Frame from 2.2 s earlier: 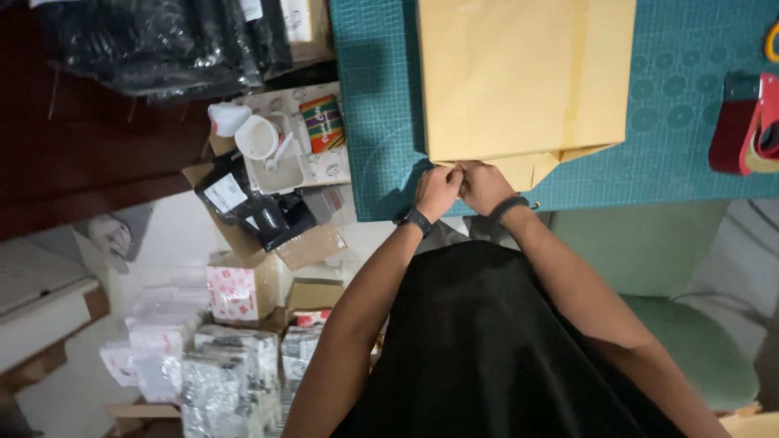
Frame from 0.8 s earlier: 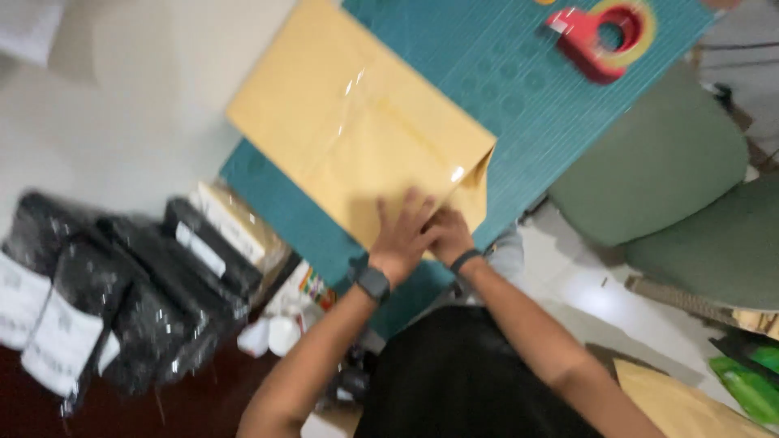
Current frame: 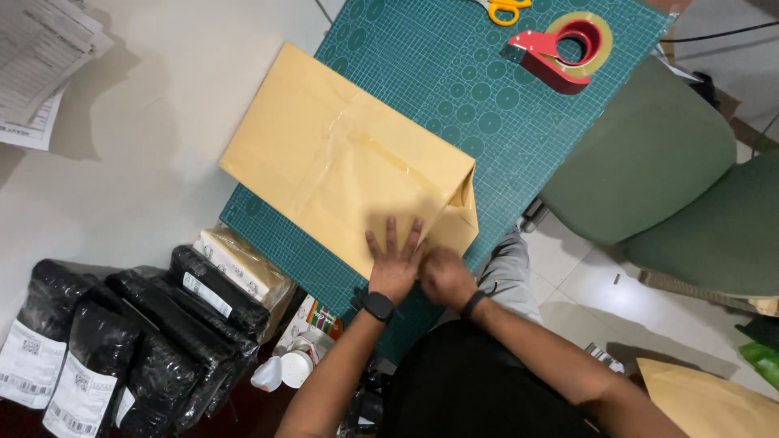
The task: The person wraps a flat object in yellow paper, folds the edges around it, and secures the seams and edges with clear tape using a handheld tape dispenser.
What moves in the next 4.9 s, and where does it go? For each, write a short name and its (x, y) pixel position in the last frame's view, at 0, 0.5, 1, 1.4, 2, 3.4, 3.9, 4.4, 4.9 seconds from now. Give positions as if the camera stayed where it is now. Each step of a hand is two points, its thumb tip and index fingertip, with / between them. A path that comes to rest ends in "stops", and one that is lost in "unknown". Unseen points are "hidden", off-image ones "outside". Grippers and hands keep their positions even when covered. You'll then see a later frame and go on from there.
left hand: (417, 252)/(427, 237) (420, 246)/(430, 231) (419, 246)/(429, 233) (419, 245)/(428, 232) (419, 244)/(431, 231) (437, 235)/(454, 213) (434, 236)/(453, 210) (436, 234)/(461, 210) (438, 237)/(460, 213)
right hand: (422, 273)/(426, 268) (426, 270)/(421, 256) (408, 289)/(405, 269) (420, 287)/(416, 266) (472, 217)/(480, 185) (464, 213)/(475, 207) (464, 212)/(477, 208) (467, 210)/(469, 216) (461, 208)/(457, 207)

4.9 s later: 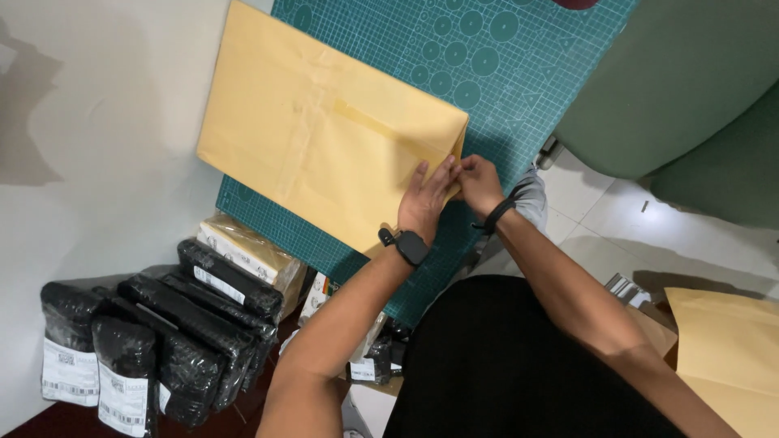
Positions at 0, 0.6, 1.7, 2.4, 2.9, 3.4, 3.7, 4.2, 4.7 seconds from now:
yellow paper-wrapped package: (331, 129) (328, 128) (325, 128) (325, 122) (321, 118) (319, 120) (320, 117) (329, 114) (334, 141)
red tape dispenser with clear tape: (576, 2) (576, 2) (576, 2) outside (517, 59) (496, 49) (497, 51) (491, 137) (476, 179)
left hand: (438, 204)/(459, 175) (436, 211)/(460, 169) (424, 204)/(443, 178) (427, 202)/(445, 178) (429, 203)/(446, 178) (430, 190)/(443, 174) (427, 188)/(441, 173) (429, 199)/(451, 174) (425, 203)/(445, 177)
right hand: (460, 167)/(456, 166) (461, 158)/(442, 158) (521, 103)/(518, 96) (598, 0)/outside (544, 95)/(508, 75) (523, 85)/(486, 99) (521, 87)/(481, 97) (512, 154)/(497, 121) (499, 158)/(497, 123)

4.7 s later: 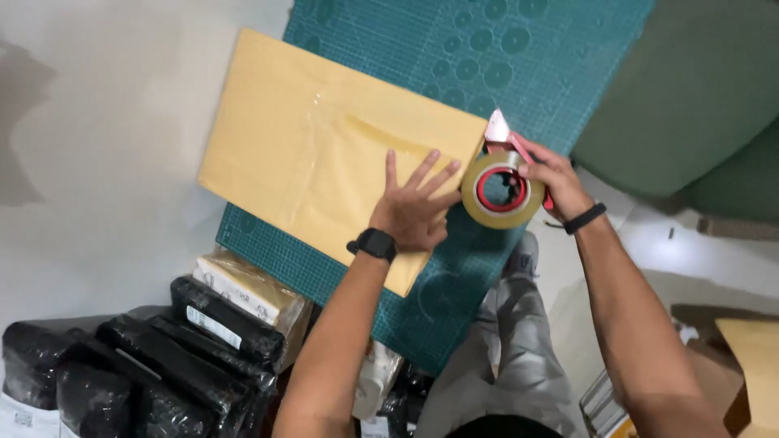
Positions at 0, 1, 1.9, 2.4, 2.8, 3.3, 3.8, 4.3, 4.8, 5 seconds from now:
yellow paper-wrapped package: (338, 158) (331, 139) (325, 156) (326, 165) (322, 155) (324, 149) (325, 156) stops
red tape dispenser with clear tape: (503, 178) (446, 290) (409, 351) (381, 336) (368, 354) (368, 349) (563, 289) (599, 202) (591, 134) (559, 146)
left hand: (439, 222)/(460, 192) (436, 225)/(455, 196) (446, 219)/(442, 210) (439, 213)/(443, 206) (449, 218)/(446, 211) (449, 213)/(458, 203) (519, 226)/(525, 208) (587, 145)/(581, 154) (484, 78)/(481, 86) (455, 98)/(447, 101)
right hand: (518, 169)/(512, 135) (456, 286)/(455, 251) (415, 355)/(413, 317) (386, 333)/(377, 298) (361, 352)/(353, 305) (363, 362)/(352, 324) (552, 322)/(563, 274) (603, 248)/(603, 210) (592, 143)/(575, 107) (558, 144)/(532, 122)

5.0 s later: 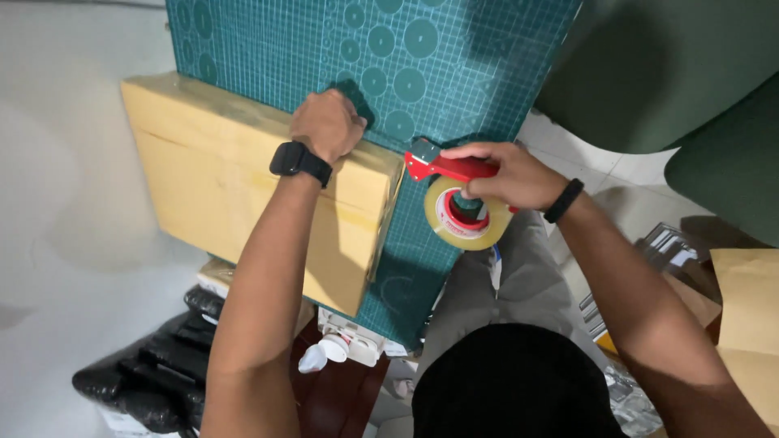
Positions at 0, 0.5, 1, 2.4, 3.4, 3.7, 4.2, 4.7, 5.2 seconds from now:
yellow paper-wrapped package: (262, 189) (262, 189) (266, 209) (257, 203) stops
red tape dispenser with clear tape: (463, 195) (438, 217) (402, 311) (387, 400) (399, 378) (378, 360) (342, 337) (355, 314) (356, 290)
left hand: (365, 122)/(357, 125) (375, 133)/(380, 144) (391, 233)/(401, 222) (353, 363)/(349, 334) (384, 351)/(390, 350) (360, 353)/(366, 346) (349, 315)/(362, 306) (350, 311)/(363, 302) (345, 308)/(349, 307)
right hand: (462, 192)/(440, 158) (446, 213)/(431, 180) (407, 312)/(406, 282) (388, 420)/(377, 381) (439, 390)/(388, 381) (413, 378)/(372, 359) (370, 352)/(331, 336) (377, 330)/(347, 311) (381, 296)/(351, 289)

